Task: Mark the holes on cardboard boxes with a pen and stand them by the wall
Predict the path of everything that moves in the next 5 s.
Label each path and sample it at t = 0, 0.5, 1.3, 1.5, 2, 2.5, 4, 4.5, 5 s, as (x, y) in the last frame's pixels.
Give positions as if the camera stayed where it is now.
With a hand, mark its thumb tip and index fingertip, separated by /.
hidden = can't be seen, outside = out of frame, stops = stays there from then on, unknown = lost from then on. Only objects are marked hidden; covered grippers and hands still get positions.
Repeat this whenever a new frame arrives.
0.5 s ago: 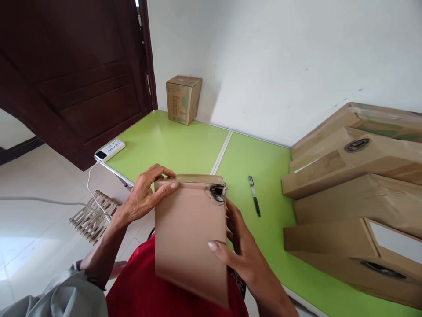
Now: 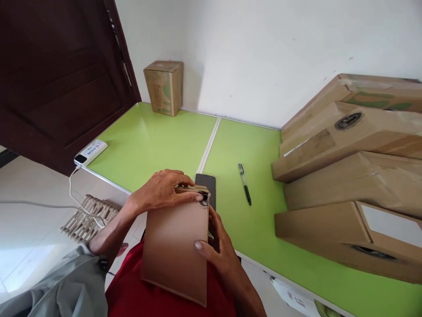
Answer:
plain brown cardboard box: (177, 245) (183, 244) (180, 245) (182, 244) (183, 242) (182, 244) hidden (289, 283) (140, 226)
black and clear pen: (245, 184) (245, 180) (232, 232) (233, 226) (280, 236) (266, 239) (247, 191) stops
left hand: (201, 197)/(196, 189) (202, 196)/(199, 200) (203, 199)/(198, 202) (203, 201)/(196, 204) (203, 216)/(200, 195) (204, 216)/(198, 194) unknown
right hand: (195, 238)/(204, 204) (243, 191)/(246, 192) (210, 204)/(218, 194) (212, 202)/(216, 193) (250, 213)/(239, 204) (218, 211)/(215, 205) unknown

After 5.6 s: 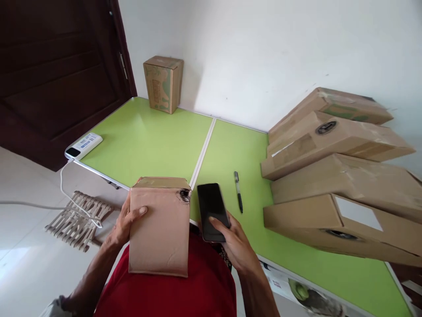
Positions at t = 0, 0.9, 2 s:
black smartphone: (213, 212) (212, 235) (225, 186)
left hand: (148, 206)/(146, 186) (163, 210)/(162, 182) (158, 205)/(154, 192)
right hand: (209, 214)/(208, 211) (237, 228)/(193, 230) (233, 178)/(231, 190)

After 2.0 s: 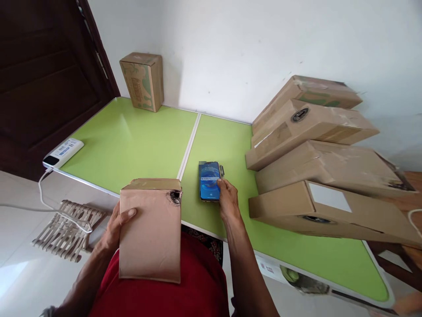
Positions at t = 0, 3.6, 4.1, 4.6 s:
plain brown cardboard box: (151, 231) hidden hidden (297, 267)
green-printed coconut cardboard box: (142, 81) (140, 109) (122, 141) (171, 190)
black smartphone: (210, 181) (210, 169) stops
left hand: (137, 208)/(137, 195) (128, 123)/(128, 122) unknown

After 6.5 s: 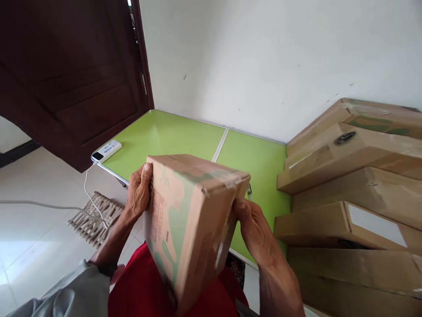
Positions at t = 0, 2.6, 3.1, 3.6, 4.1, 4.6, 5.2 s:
green-printed coconut cardboard box: (193, 225) (183, 210) (203, 232) (215, 228) (202, 230) (207, 234) (201, 241)
black and clear pen: (250, 189) (250, 189) (250, 189) (279, 174) (268, 186) (243, 162) (213, 189)
left hand: (151, 164)/(156, 184) (151, 233)/(171, 165) (193, 194)/(196, 179) (204, 202)/(204, 176) (200, 172)/(199, 170) (202, 190)/(206, 180) (210, 222)/(217, 181)
right hand: (235, 196)/(223, 217) (233, 189)/(219, 191) (252, 209)/(253, 209) (271, 196)/(278, 203) (254, 185)/(253, 183) (284, 197)/(282, 189) (233, 211)/(227, 202)

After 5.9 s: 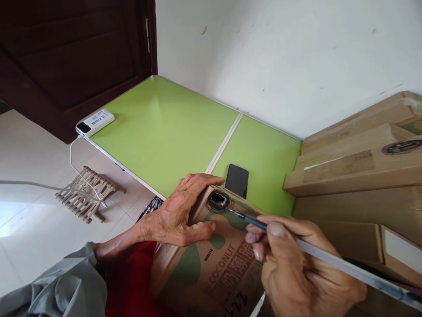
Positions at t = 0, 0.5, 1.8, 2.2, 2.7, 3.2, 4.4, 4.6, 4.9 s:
green-printed coconut cardboard box: (208, 257) (210, 245) (193, 238) (192, 236) (201, 243) (191, 256) (189, 254) (192, 251) (194, 254)
black and clear pen: (316, 253) (361, 184) (224, 162) stops
black smartphone: (236, 182) (236, 182) (236, 182) (247, 187) (295, 225) (251, 260) (243, 259) (247, 254) (264, 271)
left hand: (213, 226)/(228, 184) (202, 199)/(202, 177) (181, 180)/(181, 173) (180, 179)/(179, 171) (195, 184)/(194, 174) (211, 196)/(209, 182) (208, 192)/(208, 181) (209, 193)/(210, 181) (212, 193)/(211, 181)
right hand: (268, 221)/(260, 218) (321, 164)/(311, 170) (231, 188)/(249, 188) (233, 195)/(254, 198) (282, 222)/(271, 212) (279, 243)/(205, 228) (268, 246)/(210, 231) (273, 245)/(214, 225) (279, 255)/(219, 237)

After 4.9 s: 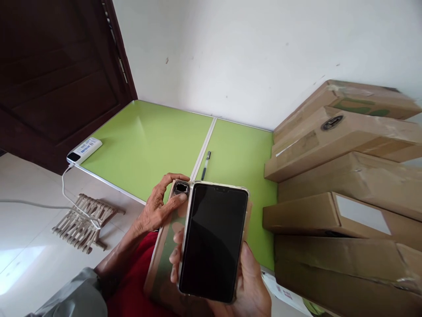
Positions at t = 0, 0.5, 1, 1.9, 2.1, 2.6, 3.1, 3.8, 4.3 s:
green-printed coconut cardboard box: (178, 251) (181, 254) (184, 251) (183, 238) (183, 239) (186, 238) (206, 213) (148, 117) (151, 119)
black smartphone: (213, 241) (224, 244) (231, 241) (232, 196) (231, 196) (232, 191) stops
left hand: (185, 192)/(188, 182) (188, 194)/(190, 183) (180, 193)/(183, 182) (164, 184)/(166, 177) (164, 184)/(167, 175) (160, 194)/(159, 174) (165, 225)/(151, 171) (135, 121)/(133, 108) (169, 144)/(126, 127)
right hand: (239, 232)/(192, 228) (252, 239)/(203, 230) (276, 244)/(206, 222) (238, 190)/(233, 197) (236, 194)/(234, 199) (229, 213)/(223, 212) (230, 229)/(235, 199) (158, 126)/(171, 113) (165, 134)/(170, 124)

